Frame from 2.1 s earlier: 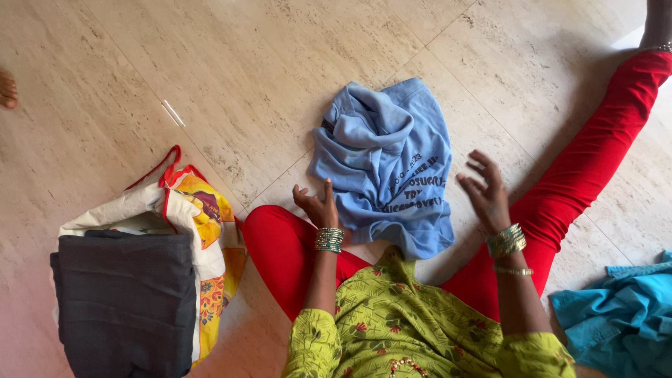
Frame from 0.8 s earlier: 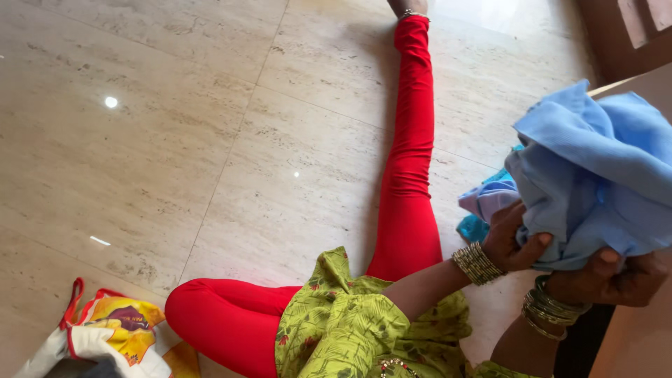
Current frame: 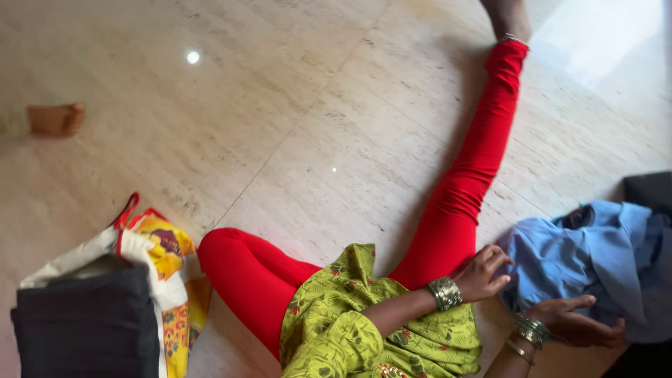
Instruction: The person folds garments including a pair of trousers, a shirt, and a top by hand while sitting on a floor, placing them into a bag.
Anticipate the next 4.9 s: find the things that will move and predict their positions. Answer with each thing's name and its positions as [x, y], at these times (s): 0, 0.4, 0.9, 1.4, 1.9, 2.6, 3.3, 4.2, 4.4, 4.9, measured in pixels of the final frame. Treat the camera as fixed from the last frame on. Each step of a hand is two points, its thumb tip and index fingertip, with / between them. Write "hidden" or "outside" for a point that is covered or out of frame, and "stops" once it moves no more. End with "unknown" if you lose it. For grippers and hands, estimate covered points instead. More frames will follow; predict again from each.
dark grey trousers: [86, 325] [86, 325] [75, 337] [44, 348] [141, 256] [320, 203] [313, 205] [269, 211] [284, 207] [330, 163]
left hand: [508, 279]/[509, 261] [307, 282]/[306, 273] [124, 343]/[76, 355] outside [17, 332]/[27, 315] [263, 216]/[249, 206] [297, 219]/[277, 203] [204, 208]/[184, 206] [208, 209]/[189, 207] [221, 208]/[208, 214]
right hand: [591, 295]/[623, 319] [385, 224]/[399, 218] [272, 280]/[271, 273] [282, 258]/[283, 253] [290, 251]/[287, 252] [368, 191]/[360, 193] [343, 207]/[344, 198] [295, 211]/[299, 197] [323, 192]/[329, 176] [406, 148]/[430, 136]

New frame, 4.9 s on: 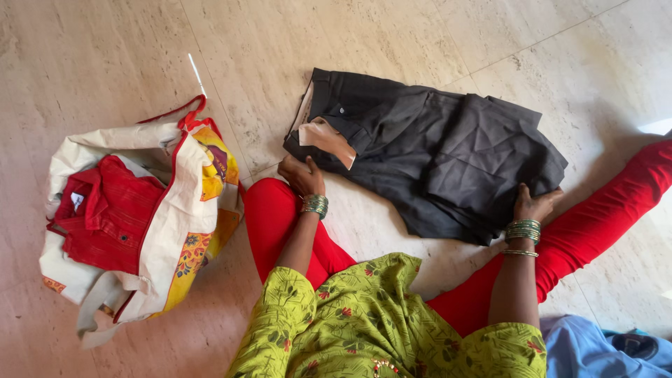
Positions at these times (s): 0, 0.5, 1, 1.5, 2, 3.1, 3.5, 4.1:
dark grey trousers: [428, 158] [428, 158] [397, 144] [418, 128] [417, 123] [412, 126] stops
left hand: [308, 156]/[292, 156] [360, 126]/[353, 111] [305, 109]/[292, 95] [279, 88]/[265, 73] [278, 99]/[264, 90] [370, 174]/[356, 154] [371, 176]/[358, 157] [377, 200]/[369, 181]
right hand: [522, 181]/[558, 181] [518, 187]/[556, 186] [513, 173]/[543, 167] [588, 180]/[627, 170] [632, 162]/[646, 168] [448, 115]/[473, 101] [402, 92]/[406, 88] [314, 205]/[322, 208]

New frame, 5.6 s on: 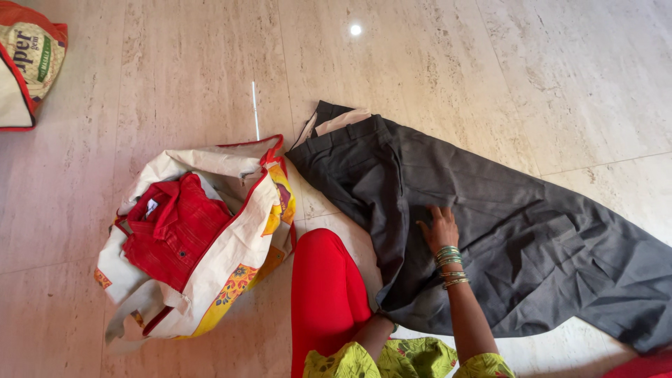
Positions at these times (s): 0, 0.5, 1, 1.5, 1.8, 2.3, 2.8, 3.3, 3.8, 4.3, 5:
dark grey trousers: [478, 233] [479, 231] [484, 228] [488, 234] [497, 233] [501, 237] [494, 244] [487, 231] [484, 230] [494, 241] [475, 252]
left hand: [434, 273]/[434, 255] [434, 275]/[435, 258] [435, 275]/[437, 260] [425, 284]/[427, 270] [411, 289]/[415, 276] [414, 279]/[414, 273] [415, 281]/[414, 274] [412, 286]/[411, 278] [415, 289]/[412, 279] [415, 288]/[412, 277] [418, 285]/[416, 274]
right hand: [420, 222]/[428, 207] [441, 210]/[443, 210] [438, 212]/[442, 209] [479, 198]/[480, 197] [525, 212]/[527, 213] [426, 207]/[444, 195] [361, 273]/[357, 267] [405, 209]/[417, 196] [370, 235]/[365, 230] [418, 205]/[422, 203] [468, 193]/[478, 191]

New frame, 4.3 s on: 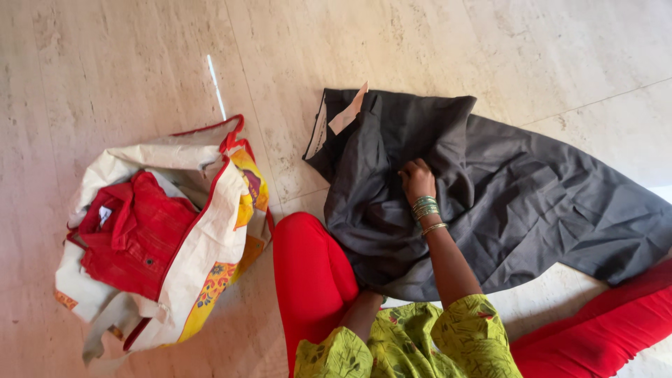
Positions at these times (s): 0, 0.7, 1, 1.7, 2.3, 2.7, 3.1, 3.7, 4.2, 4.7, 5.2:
dark grey trousers: [478, 197] [464, 213] [461, 228] [464, 225] [455, 251] [461, 256] [471, 239] outside outside outside outside
left hand: [404, 252]/[400, 242] [406, 250]/[403, 238] [406, 252]/[403, 242] [408, 248]/[408, 242] [397, 245]/[398, 242] [356, 206]/[353, 201] [450, 227]/[426, 215] [660, 358]/outside outside outside [447, 311]/[453, 306]
right hand: [400, 170]/[404, 168] [462, 154]/[471, 151] [563, 202]/[568, 205] [500, 232]/[524, 231] [558, 257]/[542, 258] [571, 271]/[589, 280] [512, 258]/[518, 248] outside outside outside [488, 304]/[497, 294]

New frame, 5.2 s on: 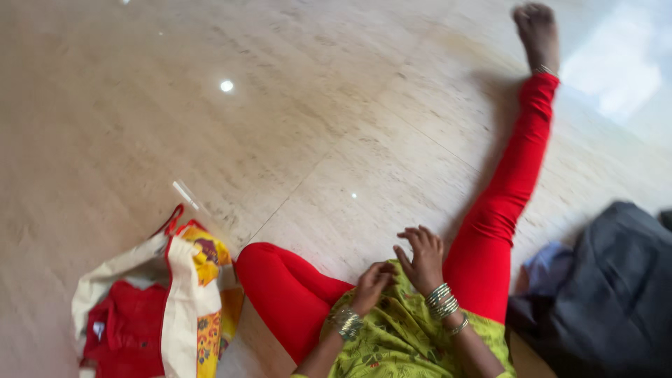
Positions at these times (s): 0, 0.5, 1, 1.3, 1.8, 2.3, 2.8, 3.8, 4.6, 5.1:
red buttoned shirt: [126, 331] [126, 331] [108, 327] [114, 335] outside [330, 197] [346, 192] [357, 193] [353, 201] [350, 203]
left hand: [387, 275]/[392, 268] [130, 346]/[120, 345] [133, 342]/outside [111, 360]/[107, 363] [28, 351]/outside [302, 220]/[283, 217] [351, 234]/[346, 221] [349, 223]/[347, 218] [355, 232]/[353, 222] [356, 229]/[352, 222]
right hand: [396, 248]/[401, 236] [366, 286]/[369, 273] [364, 280]/[370, 270] [364, 273]/[368, 263] [365, 275]/[368, 266] [393, 236]/[399, 226] [348, 213]/[362, 212] [365, 209]/[371, 208] [361, 223]/[370, 223] [361, 225]/[363, 222]

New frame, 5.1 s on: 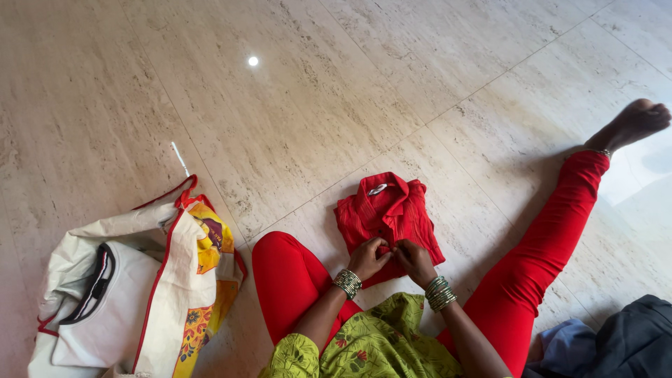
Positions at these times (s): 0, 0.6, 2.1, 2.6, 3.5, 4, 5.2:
red buttoned shirt: [387, 225] [389, 222] [381, 215] [374, 227] [354, 217] [384, 214] [397, 208]
left hand: [390, 253]/[386, 245] [386, 255]/[388, 249] [359, 215]/[362, 208] [359, 222]/[353, 220] [340, 216]/[333, 215] [327, 211]/[317, 206] [335, 213]/[331, 210]
right hand: [396, 250]/[397, 247] [406, 246]/[409, 245] [411, 226]/[394, 222] [450, 221]/[477, 215] [389, 235]/[406, 215] [450, 223]/[485, 208] [452, 210]/[465, 193]

